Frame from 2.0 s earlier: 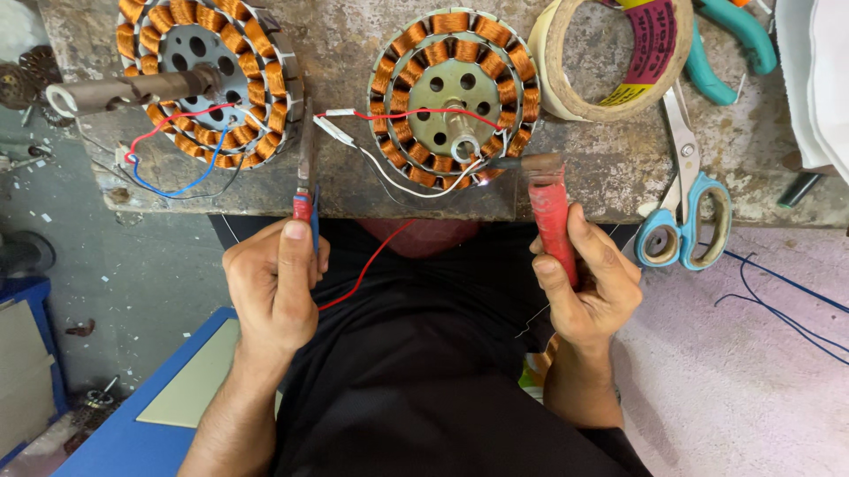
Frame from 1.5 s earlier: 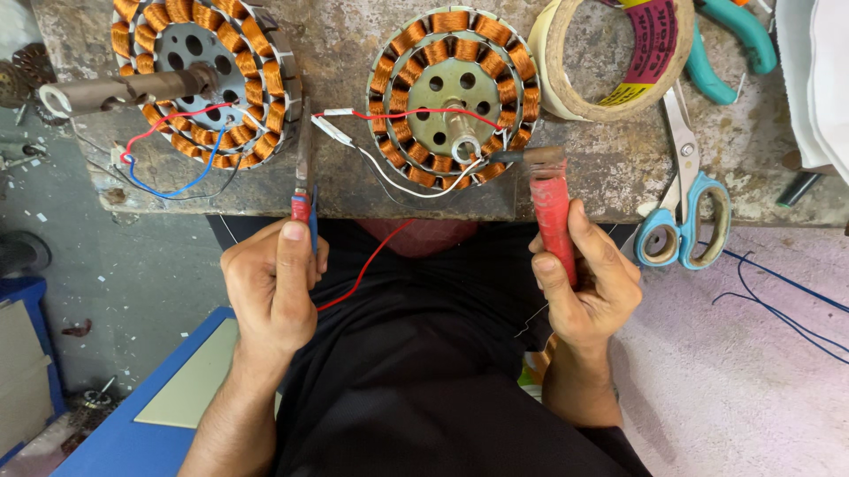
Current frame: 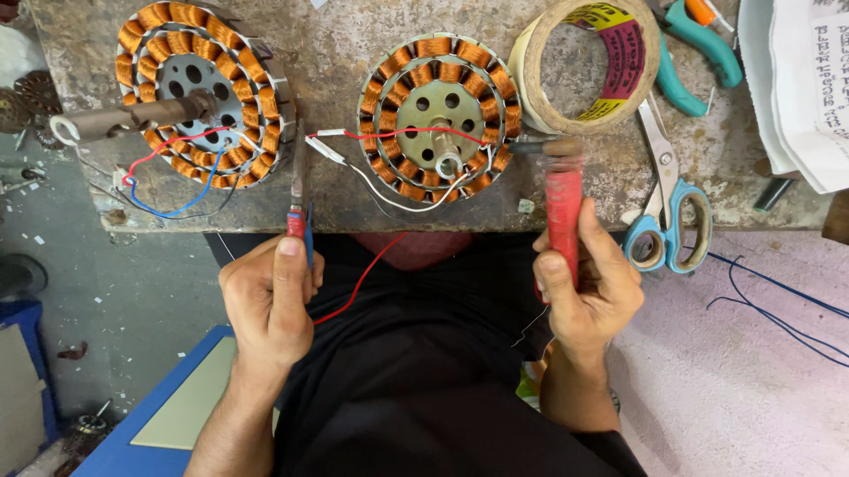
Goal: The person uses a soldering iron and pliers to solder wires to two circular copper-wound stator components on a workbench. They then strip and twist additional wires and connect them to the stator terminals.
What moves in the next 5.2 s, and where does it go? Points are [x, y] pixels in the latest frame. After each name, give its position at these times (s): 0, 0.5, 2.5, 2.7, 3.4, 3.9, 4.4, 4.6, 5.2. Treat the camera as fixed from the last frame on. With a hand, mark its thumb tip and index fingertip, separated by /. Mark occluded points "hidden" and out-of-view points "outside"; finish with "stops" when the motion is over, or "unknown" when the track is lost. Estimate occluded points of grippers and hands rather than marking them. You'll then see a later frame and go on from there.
red-handled soldering tool: [562, 199] [555, 198] [533, 294] [492, 252] hidden hidden hidden hidden hidden
copper-wound stator with brass-colored center: [440, 118] [440, 118] [440, 118] [440, 118] [440, 118] [440, 118] [455, 213] hidden [375, 420]
roll of masking tape: [584, 65] [584, 65] [584, 65] [584, 65] [584, 65] [584, 65] [627, 96] [604, 108] hidden
red, white and black lead wires: [365, 162] [365, 162] [365, 162] [365, 162] [365, 162] [365, 162] [381, 204] [394, 239] hidden
right hand: [549, 253]/[593, 208] [542, 247]/[583, 201] [505, 291]/[510, 256] [507, 242]/[518, 220] [573, 72]/[575, 65] [496, 201]/[508, 172] [572, 179]/[673, 121] [507, 185]/[577, 123] [413, 236]/[613, 82]

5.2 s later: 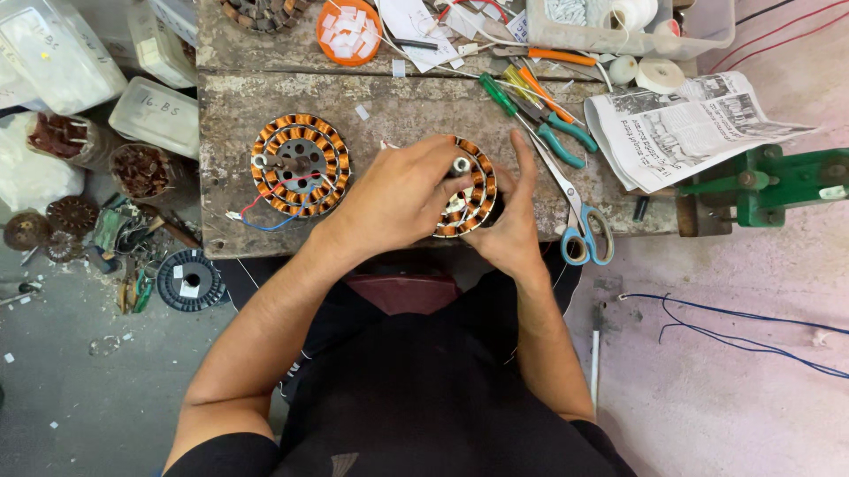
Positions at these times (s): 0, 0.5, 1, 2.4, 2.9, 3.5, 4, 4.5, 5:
copper-wound stator with brass-colored center: [466, 191] [446, 185] stops
red, white and black lead wires: hidden hidden hidden [459, 198] [439, 185] [450, 202] [444, 208] hidden hidden
left hand: [467, 180]/[458, 164] [373, 159]/[413, 118] [445, 207]/[484, 178] [453, 172]/[446, 166] [422, 154]/[422, 161] [432, 207]/[452, 185] [433, 211]/[444, 197] [434, 216]/[445, 204] [440, 213]/[449, 199]
right hand: [437, 220]/[517, 128] [492, 235]/[526, 166] [487, 216]/[515, 176] [461, 235]/[469, 208] [443, 220]/[458, 198] [464, 219]/[472, 200] [454, 216]/[461, 207] stops

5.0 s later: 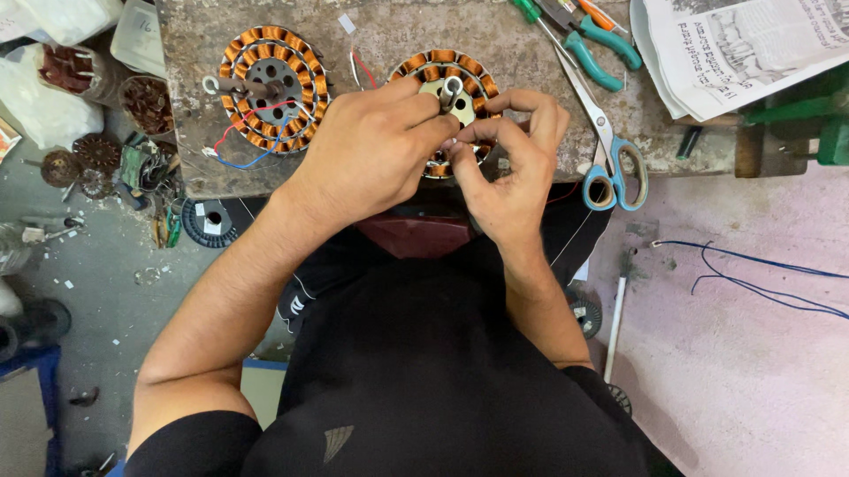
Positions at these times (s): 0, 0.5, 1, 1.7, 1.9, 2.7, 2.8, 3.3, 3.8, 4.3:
red, white and black lead wires: hidden hidden hidden [426, 138] [427, 140] [444, 136] [446, 137] [426, 145] stops
left hand: [435, 147]/[447, 128] [437, 147]/[449, 129] [426, 136]/[441, 118] [407, 154]/[402, 134] [409, 148]/[415, 126] [429, 153]/[428, 146] [429, 156]/[431, 147] [407, 159]/[403, 141] [401, 170]/[407, 154] [410, 167]/[409, 154]
right hand: [454, 148]/[464, 141] [453, 150]/[463, 130] [456, 141]/[464, 126] [441, 156]/[449, 145] [439, 158]/[446, 147] [455, 161]/[460, 143] [458, 160]/[463, 145] [442, 176]/[451, 160] [433, 170]/[442, 164] [427, 172]/[433, 164]

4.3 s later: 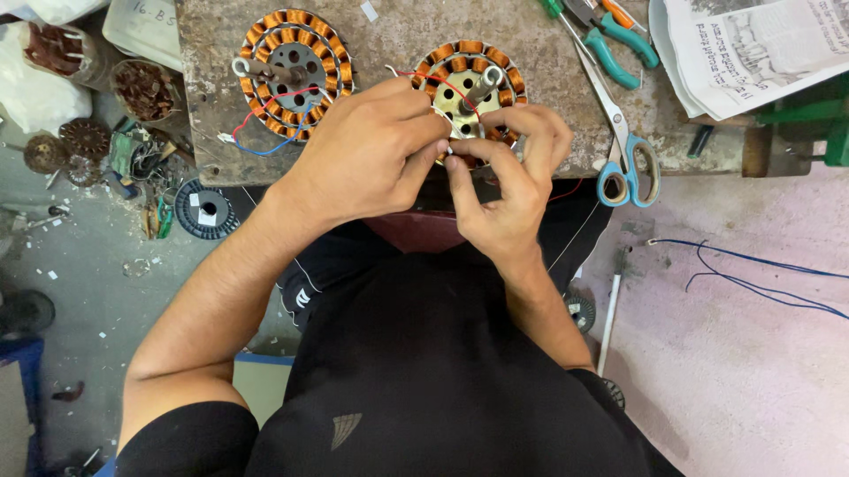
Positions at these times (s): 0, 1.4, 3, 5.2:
red, white and black lead wires: [448, 130] [565, 153] [575, 161] [501, 128]
left hand: [439, 152]/[439, 138] [515, 151]/[553, 130] [579, 175]/[604, 141] [502, 131]/[508, 124]
right hand: [451, 159]/[461, 149] [579, 150]/[603, 142] [623, 189]/[621, 152] unknown

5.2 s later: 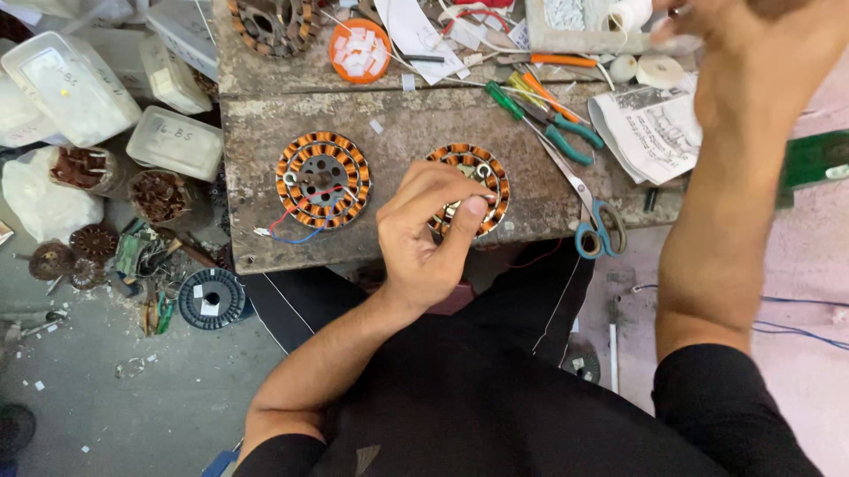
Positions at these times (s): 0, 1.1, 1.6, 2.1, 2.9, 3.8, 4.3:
red, white and black lead wires: [480, 197] [514, 235] [529, 237] [537, 233] [529, 233] [521, 212] [517, 233]
left hand: [481, 200]/[485, 194] [505, 228]/[506, 223] [521, 240]/[522, 234] [527, 245]/[536, 232] [524, 234]/[523, 236] [507, 211]/[514, 201] [505, 228]/[516, 212]

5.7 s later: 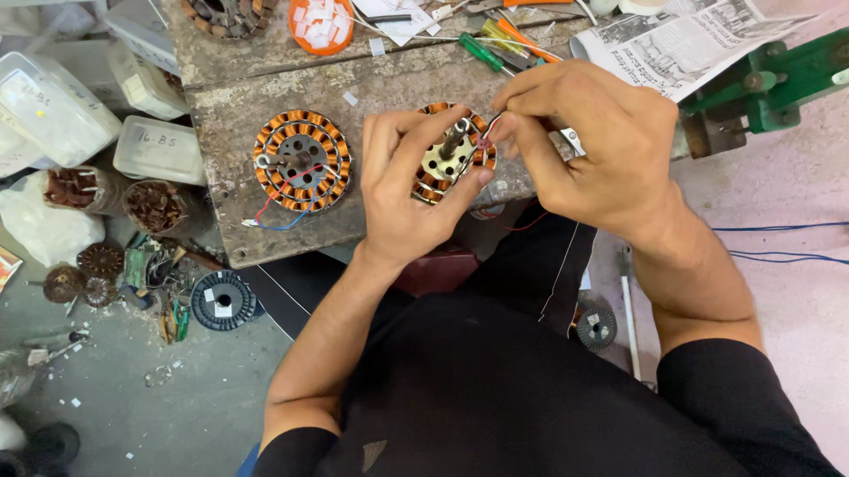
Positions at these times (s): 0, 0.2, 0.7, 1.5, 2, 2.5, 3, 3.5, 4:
red, white and black lead wires: [486, 135] [483, 128] [476, 129] [475, 141] [475, 139] [481, 150] [506, 172] [506, 196] [488, 156]
left hand: [485, 170]/[463, 126] [495, 152]/[479, 125] [474, 184]/[458, 166] [474, 191]/[460, 175] [473, 191]/[461, 175] [470, 193]/[464, 173] [463, 192]/[463, 180] stops
right hand: [518, 106]/[527, 115] [508, 107]/[509, 109] [507, 87]/[508, 96] [484, 102]/[482, 104] [493, 103]/[487, 100] [500, 132]/[508, 126] [534, 207]/[547, 162] [515, 246]/[513, 233] [492, 172]/[498, 164]

